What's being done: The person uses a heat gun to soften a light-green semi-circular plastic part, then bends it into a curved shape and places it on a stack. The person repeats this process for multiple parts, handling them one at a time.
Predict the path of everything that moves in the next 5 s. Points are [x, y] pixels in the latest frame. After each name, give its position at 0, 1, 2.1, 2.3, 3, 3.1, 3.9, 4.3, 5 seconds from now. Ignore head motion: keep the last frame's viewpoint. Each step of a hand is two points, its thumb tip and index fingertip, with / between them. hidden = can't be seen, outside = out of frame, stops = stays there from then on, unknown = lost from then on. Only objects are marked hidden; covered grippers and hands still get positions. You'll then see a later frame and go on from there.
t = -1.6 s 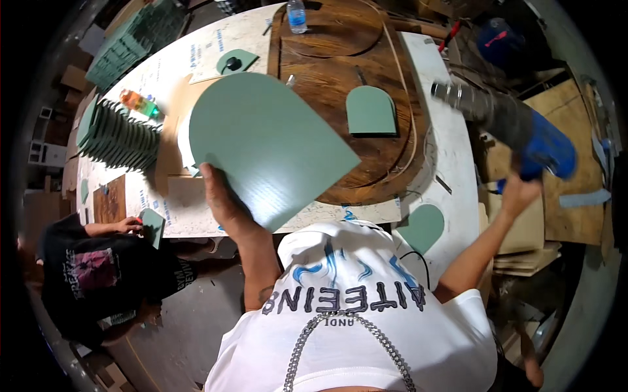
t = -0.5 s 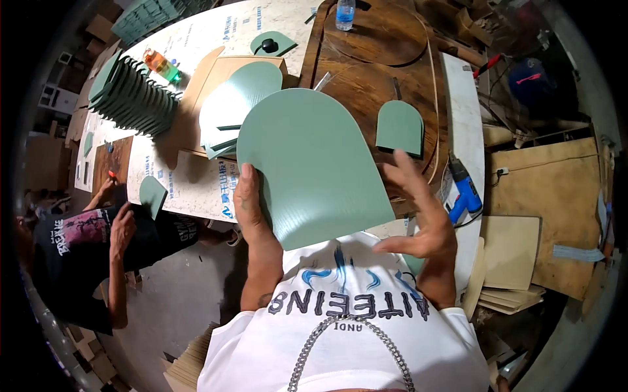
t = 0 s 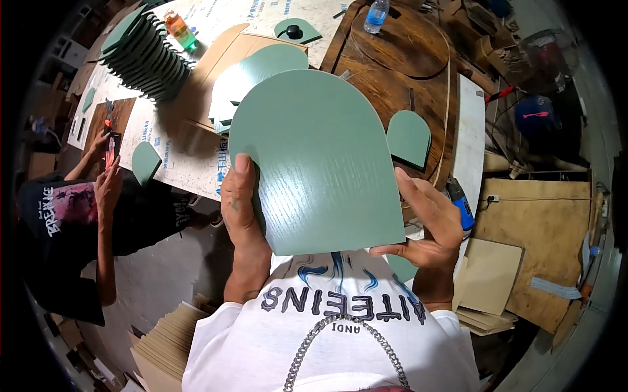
large light-green arch-shaped panel: [318, 167] [313, 158] [299, 164] [310, 166] [290, 150] [286, 147] [302, 157] [307, 156] [292, 146]
left hand: [234, 169]/[268, 141] [224, 171]/[255, 132] [219, 164]/[258, 126] [241, 179]/[264, 135] [215, 156]/[256, 128] [213, 156]/[246, 131] [226, 158]/[264, 137] [227, 157]/[265, 137] [208, 150]/[251, 131]
right hand: [369, 253]/[396, 167] [375, 250]/[403, 187] [365, 313]/[467, 175] [358, 292]/[455, 176] [362, 225]/[442, 162] [367, 211]/[438, 160] [359, 234]/[406, 142] [356, 235]/[402, 147] [370, 208]/[401, 166]

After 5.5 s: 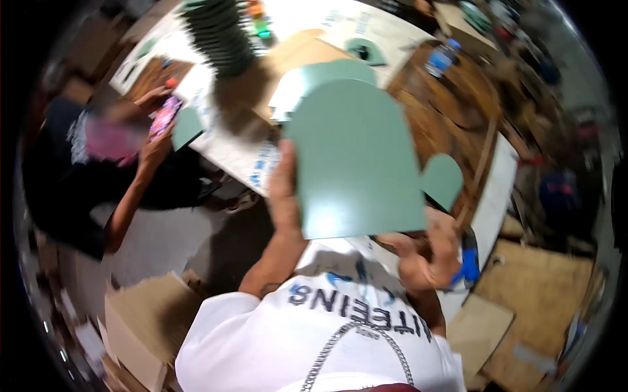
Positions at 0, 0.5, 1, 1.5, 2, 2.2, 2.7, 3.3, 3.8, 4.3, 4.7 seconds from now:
large light-green arch-shaped panel: [355, 162] [365, 163] [360, 175] [351, 177] [354, 176] [352, 172] [355, 179] [345, 173] [326, 171] [322, 157] [314, 156]
left hand: [280, 149]/[308, 141] [293, 155]/[314, 124] [277, 146]/[307, 135] [267, 157]/[300, 141] [262, 154]/[300, 141] [262, 153]/[298, 136] [262, 164]/[292, 140] [280, 138]/[303, 134] [273, 133]/[303, 142] [266, 125]/[297, 133] [258, 126]/[287, 136]
right hand: [385, 237]/[432, 213] [397, 239]/[453, 213] [412, 258]/[445, 174] [403, 267]/[433, 187] [409, 265]/[432, 217] [402, 267]/[429, 215] [399, 262]/[445, 181] [401, 250]/[420, 220] [388, 237]/[399, 189] [396, 227]/[400, 203] [392, 212]/[387, 192]

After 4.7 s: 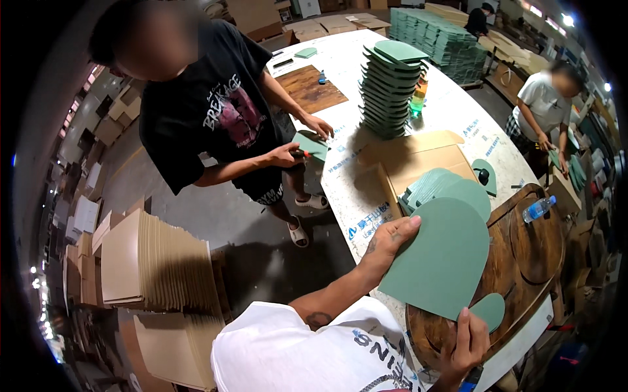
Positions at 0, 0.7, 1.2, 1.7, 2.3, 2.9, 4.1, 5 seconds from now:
large light-green arch-shaped panel: [438, 261] [445, 266] [436, 256] [443, 276] [452, 281] [455, 283] [473, 294] [453, 314]
left hand: [418, 219]/[426, 235] [405, 234]/[420, 235] [388, 226]/[402, 218] [388, 245]/[403, 231] [410, 247]/[428, 236] [412, 249]/[424, 255] [430, 276]/[449, 273] [440, 260]/[452, 265]
right hand: [458, 322]/[467, 308] [488, 305]/[478, 291] [461, 322]/[467, 297] [479, 316]/[481, 303] [475, 336]/[490, 305] [482, 328]/[494, 307] [504, 327]/[511, 307] [499, 313]/[507, 295]

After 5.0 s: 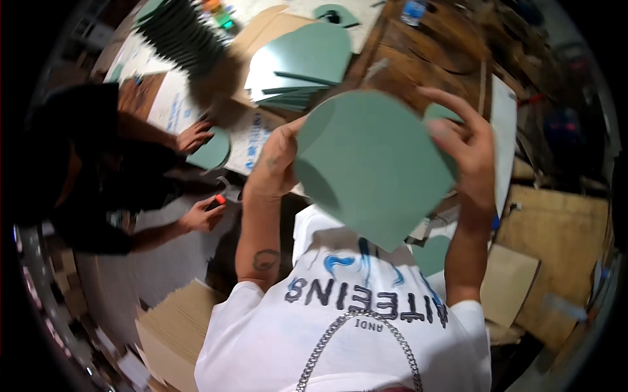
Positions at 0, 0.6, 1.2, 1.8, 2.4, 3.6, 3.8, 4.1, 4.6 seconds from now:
large light-green arch-shaped panel: [375, 167] [353, 161] [357, 144] [334, 148] [370, 185] [374, 197] [363, 196] [362, 193] [359, 189]
blue and black heat gun: hidden [489, 207] [493, 206] [529, 209] [511, 208] [511, 229] [507, 229] [507, 233] [514, 230]
left hand: [283, 129]/[330, 115] [335, 202]/[340, 178] [360, 194]/[349, 173] [338, 200]/[322, 178] [367, 245]/[344, 208] [364, 248]/[344, 199] [357, 249]/[335, 204] [347, 243]/[338, 201] [349, 238]/[332, 195]
right hand: [436, 123]/[430, 95] [474, 215]/[482, 223] [488, 213]/[490, 219] [519, 222]/[512, 219] [507, 216]/[517, 214] [517, 235]/[532, 241] [508, 236]/[527, 239] [503, 236]/[524, 238] [515, 233]/[539, 245]

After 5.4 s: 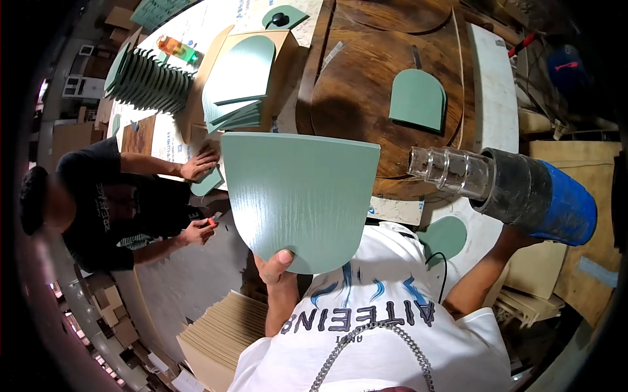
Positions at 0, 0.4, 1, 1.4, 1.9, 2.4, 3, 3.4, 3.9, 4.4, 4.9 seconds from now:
large light-green arch-shaped panel: [299, 200] [303, 201] [302, 203] [300, 203] [290, 201] [291, 200] [303, 207] [289, 208] [248, 220] [239, 225] [238, 206]
blue and black heat gun: [525, 196] [524, 195] [520, 194] [516, 194] [523, 151] [496, 170] [495, 178] stops
left hand: [285, 251]/[272, 202] [289, 253]/[275, 202] [289, 255]/[274, 204] [290, 256]/[275, 206] [282, 254]/[271, 214] [276, 249]/[273, 215] [285, 257]/[280, 216] [275, 256]/[270, 219] [248, 266]/[243, 231] [241, 267]/[232, 236] [233, 245]/[230, 218]
right hand: [530, 212]/[553, 213] [533, 217]/[549, 210] [521, 200]/[552, 213] [513, 208]/[545, 211] [511, 179]/[513, 184] [484, 178]/[485, 184] [450, 154]/[466, 149] [334, 152]/[336, 134] [312, 129]/[313, 117] [326, 67]/[356, 52] [330, 64]/[355, 47]

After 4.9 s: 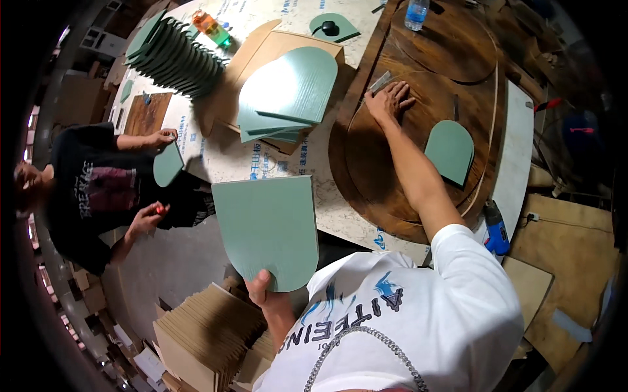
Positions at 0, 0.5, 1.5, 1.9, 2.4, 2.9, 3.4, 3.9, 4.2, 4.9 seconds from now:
large light-green arch-shaped panel: [267, 231] [269, 221] [290, 229] [312, 234] [328, 257] [341, 265] [354, 279] [351, 284] [346, 279] [348, 275]
left hand: [260, 273]/[255, 241] [263, 262]/[257, 231] [281, 271]/[271, 234] [298, 276]/[289, 243] [306, 293]/[299, 248] [320, 305]/[305, 255] [326, 317]/[310, 262] [318, 319]/[305, 262] [320, 318]/[298, 266] [322, 313]/[302, 262]
right hand: [372, 91]/[400, 80] [445, 85]/[457, 88] [453, 105]/[455, 108] [400, 206]/[386, 176] [394, 255]/[396, 209] [423, 254]/[417, 226] [449, 274]/[434, 259] [455, 292]/[434, 268] [428, 291]/[436, 256] [417, 284]/[427, 239]

